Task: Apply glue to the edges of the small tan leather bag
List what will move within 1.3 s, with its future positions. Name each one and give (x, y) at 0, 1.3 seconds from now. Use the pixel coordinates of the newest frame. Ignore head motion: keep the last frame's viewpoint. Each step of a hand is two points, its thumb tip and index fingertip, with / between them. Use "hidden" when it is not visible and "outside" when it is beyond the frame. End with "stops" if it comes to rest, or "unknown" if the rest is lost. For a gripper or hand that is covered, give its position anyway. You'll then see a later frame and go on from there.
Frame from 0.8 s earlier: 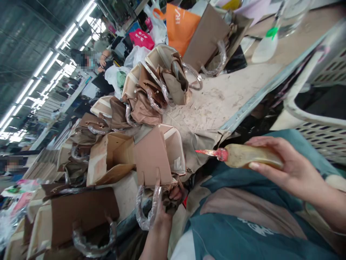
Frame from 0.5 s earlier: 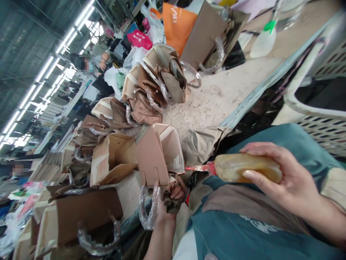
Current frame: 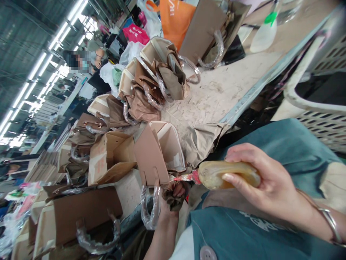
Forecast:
right hand: (226, 174)/(228, 164) (219, 171)/(223, 169)

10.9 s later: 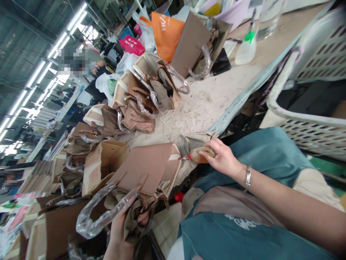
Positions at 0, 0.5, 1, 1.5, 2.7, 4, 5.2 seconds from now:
amber glue bottle with red nozzle: (201, 155) (198, 158) (199, 156) (196, 155) (199, 144) (197, 150) (197, 140)
small tan leather bag: (145, 176) (147, 155) (148, 153) (148, 151) (154, 143) stops
left hand: (138, 199)/(136, 204) (133, 156)/(136, 159) unknown
right hand: (202, 152)/(203, 149) (203, 158)/(200, 156) (206, 156)/(201, 155) (204, 154)/(198, 154) (201, 143)/(201, 141) (201, 149)/(200, 148) (201, 140)/(200, 139)

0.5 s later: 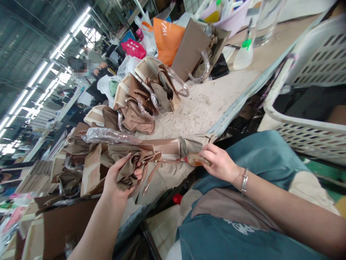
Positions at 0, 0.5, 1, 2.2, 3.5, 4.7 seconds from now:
amber glue bottle with red nozzle: (196, 160) (197, 158) (195, 157) (197, 146) (196, 152) (196, 142)
small tan leather bag: (147, 156) (147, 154) (148, 152) (154, 144) stops
right hand: (202, 160)/(199, 158) (205, 158)/(199, 157) (203, 156)/(197, 156) (200, 145)/(200, 143) (200, 151)/(199, 150) (200, 142)/(199, 141)

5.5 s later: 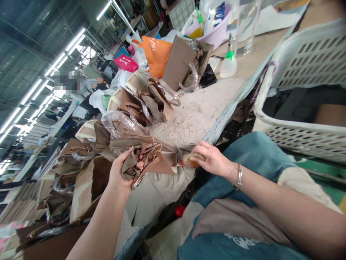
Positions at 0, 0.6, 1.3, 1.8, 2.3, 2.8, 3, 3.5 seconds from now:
amber glue bottle with red nozzle: (191, 160) (192, 147) (184, 136) (187, 140) (188, 144) (187, 147) (189, 148) (188, 144)
small tan leather bag: (149, 156) (147, 159) (153, 151) stops
left hand: (135, 150)/(138, 152) (132, 156)/(135, 158) (137, 143)/(140, 146) unknown
right hand: (193, 157)/(194, 155) (195, 146)/(196, 144) (193, 140)/(187, 143) (193, 145)/(190, 148) (195, 146)/(190, 149) (194, 151)/(191, 154) (197, 150)/(192, 153) (194, 151)/(190, 152)

